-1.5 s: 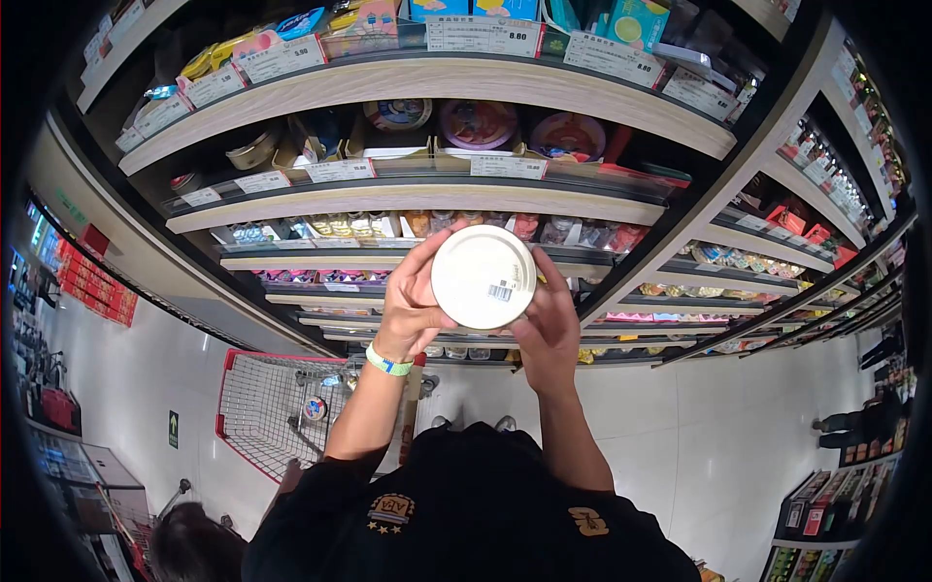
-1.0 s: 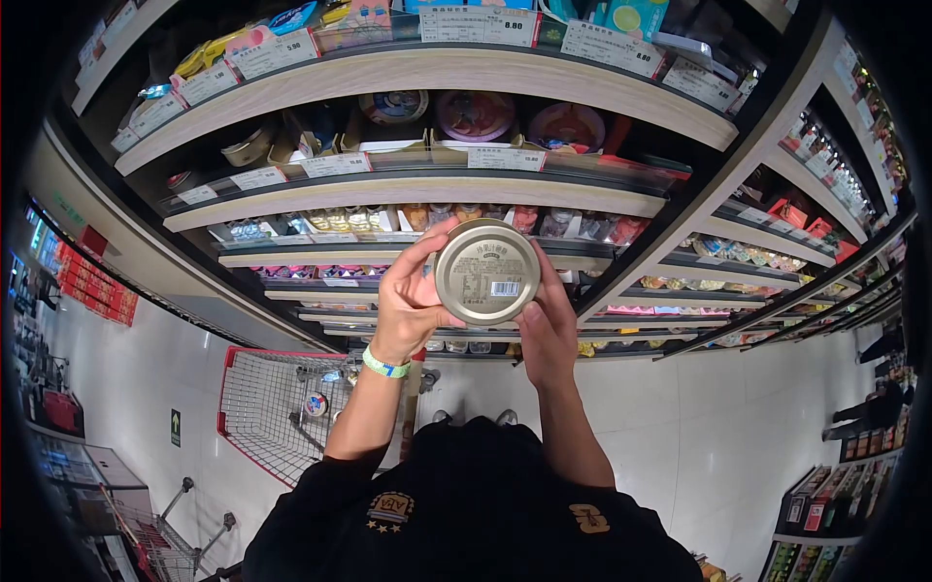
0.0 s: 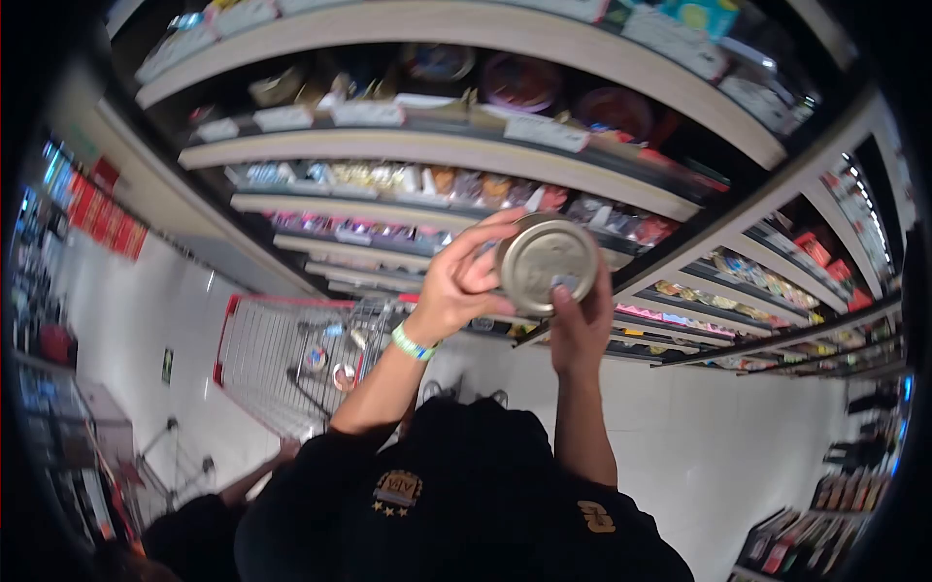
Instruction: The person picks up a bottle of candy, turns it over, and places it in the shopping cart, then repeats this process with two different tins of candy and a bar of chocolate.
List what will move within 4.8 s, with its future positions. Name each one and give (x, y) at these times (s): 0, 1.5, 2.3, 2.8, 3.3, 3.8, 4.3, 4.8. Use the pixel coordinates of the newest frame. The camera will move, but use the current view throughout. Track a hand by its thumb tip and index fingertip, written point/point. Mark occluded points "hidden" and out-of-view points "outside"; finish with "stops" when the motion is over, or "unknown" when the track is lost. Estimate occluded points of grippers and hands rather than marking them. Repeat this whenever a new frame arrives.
round candy tin with purple lid: (548, 263) (632, 280) (611, 293) (582, 301) (568, 277) (532, 261) (510, 241) (421, 261)
left hand: (518, 313)/(518, 229) (610, 285)/(616, 262) (606, 327)/(603, 269) (583, 320)/(581, 270) (558, 319)/(558, 220) (518, 312)/(525, 218) (489, 285)/(493, 213) (393, 252)/(401, 236)
right hand: (559, 289)/(589, 236) (631, 334)/(664, 287) (618, 323)/(639, 275) (599, 331)/(631, 287) (605, 288)/(602, 254) (585, 258)/(566, 228) (561, 249)/(546, 207) (447, 254)/(436, 229)

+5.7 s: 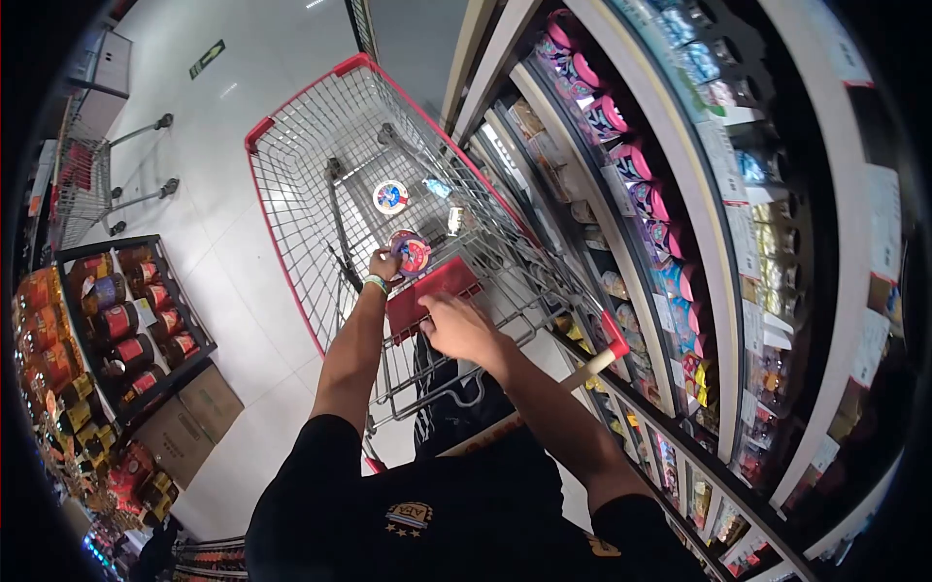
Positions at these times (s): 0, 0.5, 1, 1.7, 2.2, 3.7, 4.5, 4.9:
round candy tin with purple lid: (409, 255) (407, 252) hidden hidden hidden (478, 342) stops
left hand: (408, 254)/(395, 247) (407, 256)/(395, 250) (565, 291)/(569, 287) (709, 431)/(716, 416) (579, 405)/(586, 381) (625, 446)/(639, 429) (617, 448)/(632, 423) (691, 481)/(704, 471)
right hand: (433, 325)/(430, 302) (475, 339)/(471, 320) (598, 415)/(607, 403) (650, 475)/(646, 473) (767, 551)/(777, 550) (800, 500)/(806, 494) (797, 543)/(801, 545) (798, 543)/(803, 548)

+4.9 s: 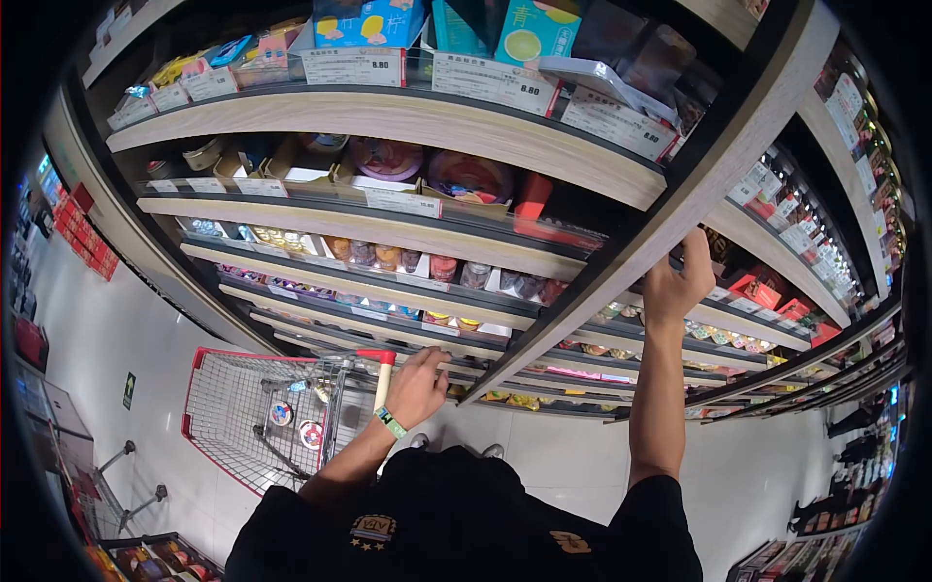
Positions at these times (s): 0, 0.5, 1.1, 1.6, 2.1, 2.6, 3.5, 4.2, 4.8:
green Meiji chocolate bar: hidden hidden (596, 389) (542, 364) (519, 356) (576, 386) (446, 306) (481, 376) (516, 362)
left hand: (445, 376)/(449, 358) (480, 340)/(490, 330) (503, 341)/(545, 351) (503, 363)/(507, 291) (467, 346)/(473, 314) (531, 437)/(528, 355) (469, 361)/(472, 352) (457, 383)/(450, 343) (439, 383)/(413, 299)
right hand: (665, 232)/(673, 218) (676, 238)/(685, 228) (640, 423)/(645, 434) (590, 393)/(628, 357) (583, 386)/(613, 345) (631, 399)/(650, 357) (546, 460)/(576, 384) (572, 387)/(572, 383) (614, 371)/(612, 361)

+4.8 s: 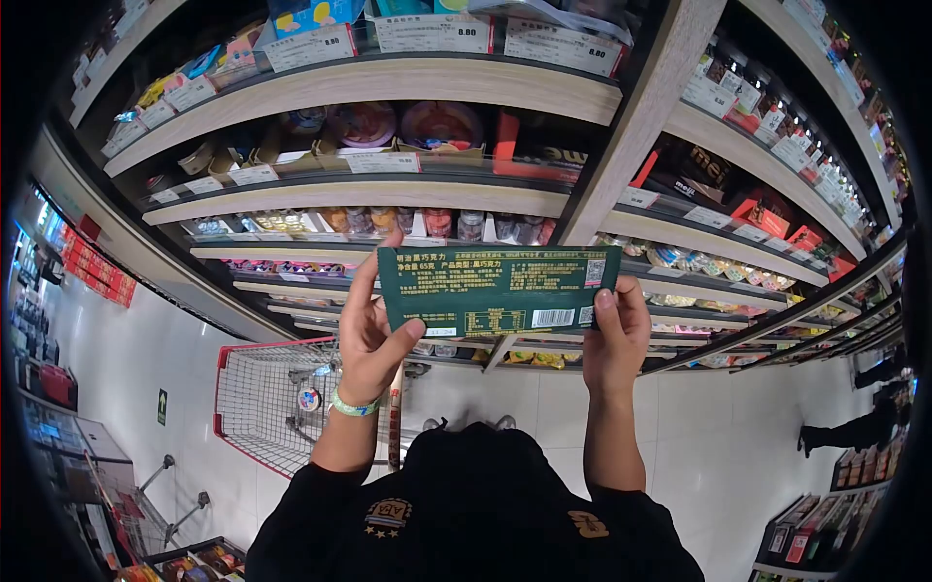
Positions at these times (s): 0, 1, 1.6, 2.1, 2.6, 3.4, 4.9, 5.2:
green Meiji chocolate bar: (498, 291) (484, 279) (483, 294) (483, 318) (486, 320) (484, 317) (494, 325) (493, 323)
left hand: (420, 316)/(390, 240) (400, 306)/(370, 224) (399, 313)/(366, 237) (428, 308)/(396, 260) (425, 299)/(397, 261) (407, 292)/(395, 260) (399, 301)/(404, 266) (408, 326)/(398, 261)
right hand: (607, 295)/(604, 286) (578, 296)/(579, 257) (576, 315)/(603, 244) (573, 316)/(593, 277) (583, 302)/(590, 278) (585, 295)/(593, 270) (594, 300)/(602, 275) (594, 297)/(600, 273)

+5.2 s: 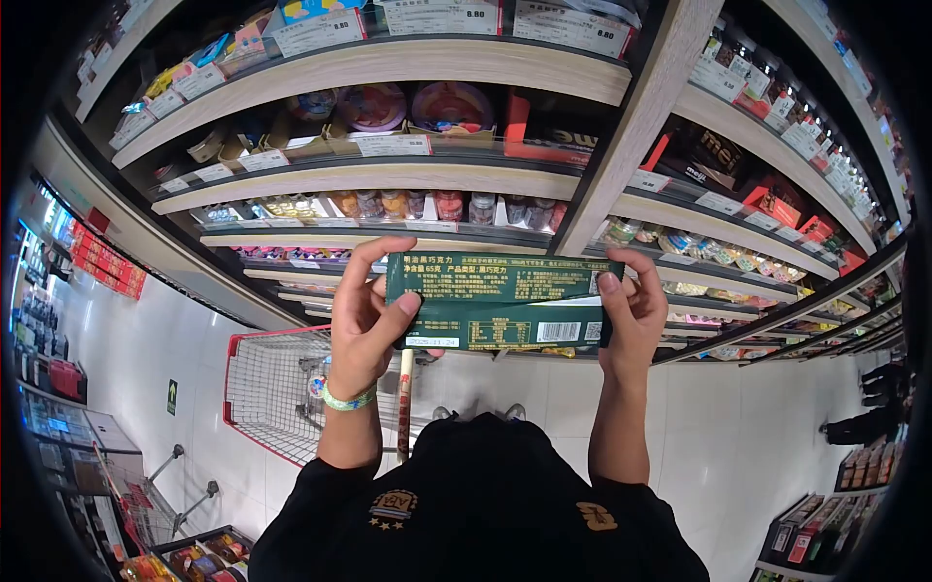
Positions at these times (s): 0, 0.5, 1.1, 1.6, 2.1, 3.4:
green Meiji chocolate bar: (504, 301) (506, 302) (502, 278) (514, 265) (474, 251) (480, 282)
left hand: (418, 303)/(409, 239) (430, 304)/(408, 244) (423, 286)/(400, 233) (476, 297)/(488, 248) (466, 293)/(476, 258) (411, 281)/(426, 258)
right hand: (606, 277)/(612, 254) (614, 281)/(616, 249) (593, 292)/(587, 262) (590, 281)/(581, 264) (590, 305)/(580, 272) (560, 285)/(553, 273)

